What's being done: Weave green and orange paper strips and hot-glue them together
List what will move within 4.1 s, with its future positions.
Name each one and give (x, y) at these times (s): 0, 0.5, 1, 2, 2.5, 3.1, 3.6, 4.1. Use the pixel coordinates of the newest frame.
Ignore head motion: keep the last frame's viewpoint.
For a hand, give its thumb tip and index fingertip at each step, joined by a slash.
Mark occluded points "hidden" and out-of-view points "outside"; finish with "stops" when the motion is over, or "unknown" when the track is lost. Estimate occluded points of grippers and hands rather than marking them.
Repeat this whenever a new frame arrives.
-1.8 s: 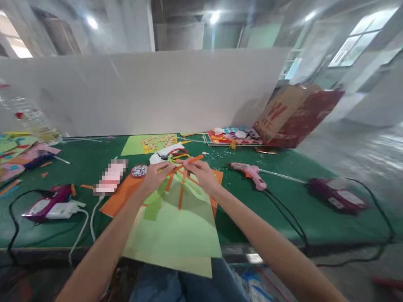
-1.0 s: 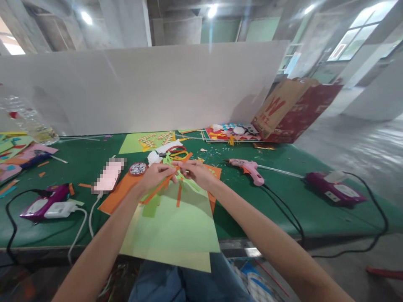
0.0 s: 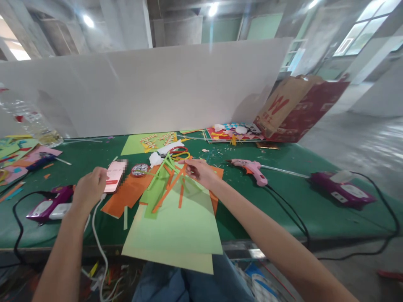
long orange paper strip: (169, 190) (169, 190) (169, 191) (166, 193) (166, 200) (165, 203) (163, 203) (164, 199)
left hand: (104, 171)/(106, 174) (106, 166)/(108, 169) (166, 165)/(167, 170) (183, 169)/(184, 177) stops
right hand: (183, 160)/(182, 164) (184, 160)/(181, 164) (184, 160)/(180, 164) (180, 162)/(186, 168) (180, 164)/(187, 168) (179, 166)/(184, 171) stops

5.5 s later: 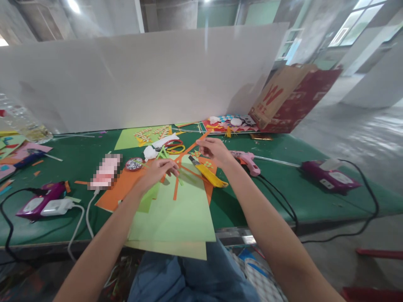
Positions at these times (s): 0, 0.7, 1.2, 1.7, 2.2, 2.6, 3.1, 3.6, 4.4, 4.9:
long orange paper strip: (191, 148) (194, 138) (187, 150) (181, 155) stops
long green paper strip: (174, 170) (174, 170) (174, 170) (174, 170) (174, 170) (175, 166) (165, 147) (173, 164) (173, 149) (171, 160)
left hand: (176, 162)/(177, 170) (169, 163)/(170, 162) (157, 164)/(165, 157) (152, 162)/(155, 158) (162, 155)/(162, 153) (159, 158)/(160, 157) (164, 154)/(163, 149) (171, 164)/(170, 160) (168, 151)/(171, 154) (167, 150)/(168, 156)
right hand: (194, 142)/(201, 147) (201, 135)/(205, 142) (192, 147)/(193, 151) (191, 147)/(195, 138) (180, 168)/(181, 168) (182, 168)/(180, 169) (186, 165)/(178, 160) (182, 158)/(176, 153) (183, 156)/(176, 146) (177, 163)/(180, 167)

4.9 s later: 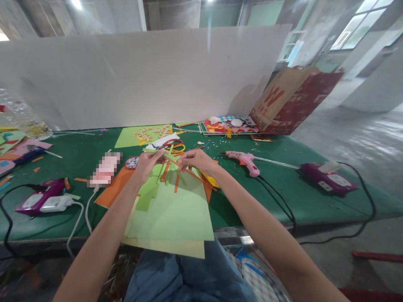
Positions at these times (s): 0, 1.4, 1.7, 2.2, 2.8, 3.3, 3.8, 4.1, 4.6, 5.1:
long green paper strip: (171, 159) (172, 174) (172, 174) (172, 176) (173, 177) (174, 175) (170, 172) stops
left hand: (167, 149)/(168, 155) (176, 162)/(171, 166) (177, 164)/(172, 169) (179, 168)/(171, 171) (179, 170)/(178, 172) (178, 164)/(174, 165) (176, 159)/(174, 164) (176, 162)/(174, 166) (176, 159)/(179, 165) unknown
right hand: (177, 162)/(180, 166) (176, 160)/(173, 160) (176, 158)/(170, 151) (174, 163)/(173, 161) (174, 166)/(171, 165) (176, 163)/(173, 162) stops

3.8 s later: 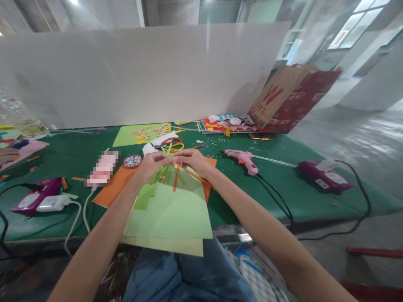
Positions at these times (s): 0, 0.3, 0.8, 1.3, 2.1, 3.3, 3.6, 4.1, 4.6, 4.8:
right hand: (173, 159)/(172, 158) (174, 157)/(175, 161) (174, 157)/(173, 160) (173, 157)/(173, 161) (173, 160)/(174, 162) (173, 157)/(167, 155) (176, 156)/(167, 153) (181, 161)/(166, 153) stops

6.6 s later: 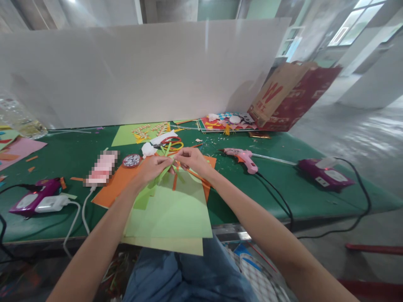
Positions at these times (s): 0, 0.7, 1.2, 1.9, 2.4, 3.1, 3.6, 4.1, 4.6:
long green paper strip: (164, 173) (165, 172) (172, 162) (176, 157) (177, 154) (178, 152) (179, 150) (178, 149) (175, 147)
right hand: (174, 157)/(178, 161) (175, 156)/(180, 160) (179, 151)/(183, 156) (187, 146)/(190, 149) (190, 144)/(192, 147) (191, 143)/(193, 147) (191, 143)/(193, 146) (188, 143)/(192, 148) (187, 142)/(189, 147)

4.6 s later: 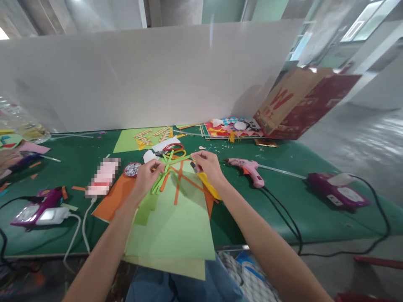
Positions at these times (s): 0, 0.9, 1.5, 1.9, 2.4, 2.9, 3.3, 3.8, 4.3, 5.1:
long green paper strip: (178, 160) (178, 162) (178, 175) (170, 192) (167, 208) stops
long green paper strip: (166, 170) (166, 170) (166, 170) (159, 168) (163, 174) (164, 177) (165, 180) (169, 167) (171, 164) (169, 161)
left hand: (165, 163)/(162, 169) (159, 172)/(156, 172) (161, 167)/(156, 164) (161, 168)/(158, 163) (163, 171)/(160, 168) (157, 168)/(158, 166) (161, 169)/(161, 167) (165, 171)/(163, 169) (172, 179)/(168, 182) (157, 174)/(163, 169)
right hand: (191, 154)/(193, 159) (194, 152)/(196, 157) (183, 169)/(184, 171) (180, 177)/(174, 176) (171, 183)/(164, 176) (171, 185)/(166, 187) (172, 183)/(164, 185) (184, 179)/(169, 170) (180, 175)/(181, 175) (184, 175)/(181, 175)

